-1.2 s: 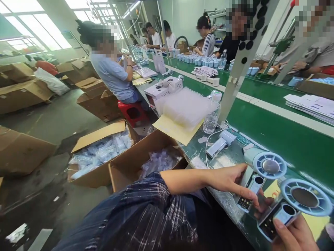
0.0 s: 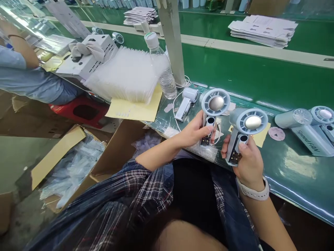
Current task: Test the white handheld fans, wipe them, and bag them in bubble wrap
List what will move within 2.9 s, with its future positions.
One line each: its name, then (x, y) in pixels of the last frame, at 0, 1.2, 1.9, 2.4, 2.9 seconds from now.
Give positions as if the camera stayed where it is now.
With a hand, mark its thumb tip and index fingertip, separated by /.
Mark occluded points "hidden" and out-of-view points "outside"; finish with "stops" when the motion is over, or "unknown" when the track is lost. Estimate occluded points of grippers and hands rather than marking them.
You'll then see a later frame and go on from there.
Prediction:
white handheld fan: (212, 115) (218, 125) (218, 127) (221, 125) (224, 126)
white handheld fan: (244, 132) (244, 138) (247, 139) (247, 137) (261, 138)
left hand: (218, 129)/(212, 123) (218, 128)/(213, 122) (230, 136)/(227, 134) (215, 128)/(222, 125) (222, 129)/(225, 124)
right hand: (238, 142)/(232, 139) (254, 136)/(231, 133) (255, 136)/(233, 132) (248, 145)/(249, 133) (262, 144)/(262, 131)

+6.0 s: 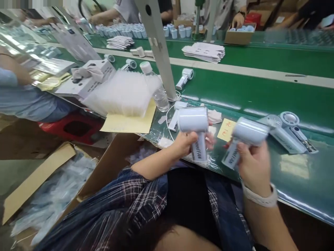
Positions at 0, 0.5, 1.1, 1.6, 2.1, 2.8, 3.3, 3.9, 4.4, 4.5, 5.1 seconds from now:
white handheld fan: (196, 131) (219, 134) (210, 127) hidden hidden hidden hidden hidden hidden hidden hidden
white handheld fan: (244, 139) (227, 149) (223, 142) hidden hidden hidden hidden hidden hidden hidden hidden
white handheld fan: (176, 115) (176, 115) (176, 115) (176, 115) (192, 108) (210, 82) (175, 104) (183, 113) (179, 117) (180, 119) (175, 120)
white handheld fan: (185, 78) (185, 78) (185, 78) (185, 78) (185, 78) (213, 79) (194, 97) (196, 105) (195, 108) (195, 110) (187, 117)
white wiping cloth: (214, 116) (214, 116) (214, 116) (214, 116) (214, 116) (214, 116) (214, 116) (214, 116) (210, 116) (209, 115) (207, 115)
white charging cable: (169, 129) (169, 129) (169, 129) (169, 129) (169, 129) (198, 147) (182, 150) (161, 130) (165, 125) (167, 125) (179, 115)
left hand: (195, 138)/(214, 126) (212, 116)/(231, 126) (201, 111)/(231, 118) (220, 146)/(222, 131) (190, 116)/(186, 105) (216, 84)/(210, 85) (161, 99)/(195, 108) (171, 104)/(197, 118) (164, 103)/(189, 122) (165, 104)/(190, 124) (167, 114)/(185, 128)
right hand: (237, 143)/(244, 131) (237, 150)/(230, 130) (228, 154)/(231, 129) unknown

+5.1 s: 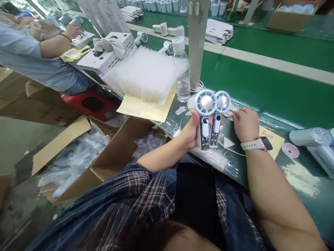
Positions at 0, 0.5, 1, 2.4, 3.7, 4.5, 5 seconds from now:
white handheld fan: (205, 115) (214, 147) (205, 140) (232, 129) (227, 125) stops
white handheld fan: (219, 114) (225, 154) (212, 147) (267, 144) (260, 146) (262, 145) (257, 145)
white wiping cloth: (231, 114) (238, 133) (230, 107) (213, 114) stops
left hand: (194, 106)/(209, 125) (215, 135)/(218, 161) (199, 128)/(207, 153) (235, 154)/(229, 136) (230, 141)/(224, 129) (230, 147)/(222, 130) (234, 148)/(222, 127)
right hand: (238, 119)/(234, 117) (225, 142)/(216, 115) (225, 95)/(215, 100) (249, 157)/(246, 149) (250, 155)/(244, 149) (253, 153)/(244, 147) (266, 152)/(245, 149)

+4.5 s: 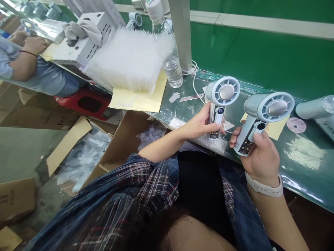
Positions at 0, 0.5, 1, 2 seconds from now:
white handheld fan: (220, 103) (222, 104) (235, 112) (241, 102)
white handheld fan: (261, 119) (257, 120) (270, 124) (286, 118)
left hand: (226, 127)/(219, 111) (231, 128)/(219, 108) (224, 116)/(222, 111) (240, 114)/(235, 105)
right hand: (252, 130)/(243, 126) (266, 127)/(244, 127) (266, 130)/(250, 125) (294, 127)/(291, 113)

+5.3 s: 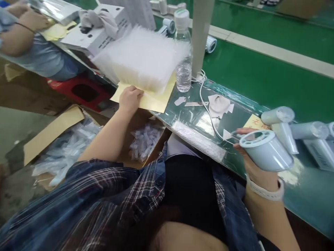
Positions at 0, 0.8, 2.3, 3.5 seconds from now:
white handheld fan: (264, 150) (243, 152) (247, 146) (213, 146)
bubble wrap bag: hidden hidden (190, 112) (175, 117)
left hand: (144, 94)/(145, 94) (146, 96)/(147, 98) (210, 130)/(209, 130) (207, 127)/(225, 121)
right hand: (237, 141)/(247, 135) (233, 144)/(234, 138) (233, 146)/(248, 146) (211, 138)/(216, 138)

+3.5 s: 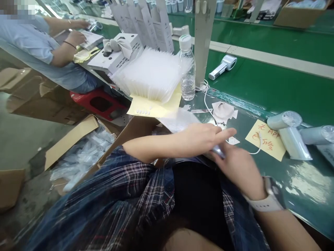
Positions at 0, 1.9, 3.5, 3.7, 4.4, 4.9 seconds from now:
white handheld fan: (289, 132) (289, 132) (289, 132) (324, 140) (238, 129) (248, 132)
white handheld fan: (218, 151) (228, 128) (302, 94) stops
bubble wrap bag: (180, 123) (198, 111) (310, 89) stops
bubble wrap bag: hidden hidden (197, 101) (203, 113) (203, 111) (229, 104)
left hand: (211, 132)/(228, 125) (214, 115)/(218, 113) (207, 113)/(206, 114) (225, 125)/(225, 127) (221, 118)/(227, 112) (236, 136)/(268, 128)
right hand: (215, 143)/(221, 143) (228, 140)/(232, 138) unknown

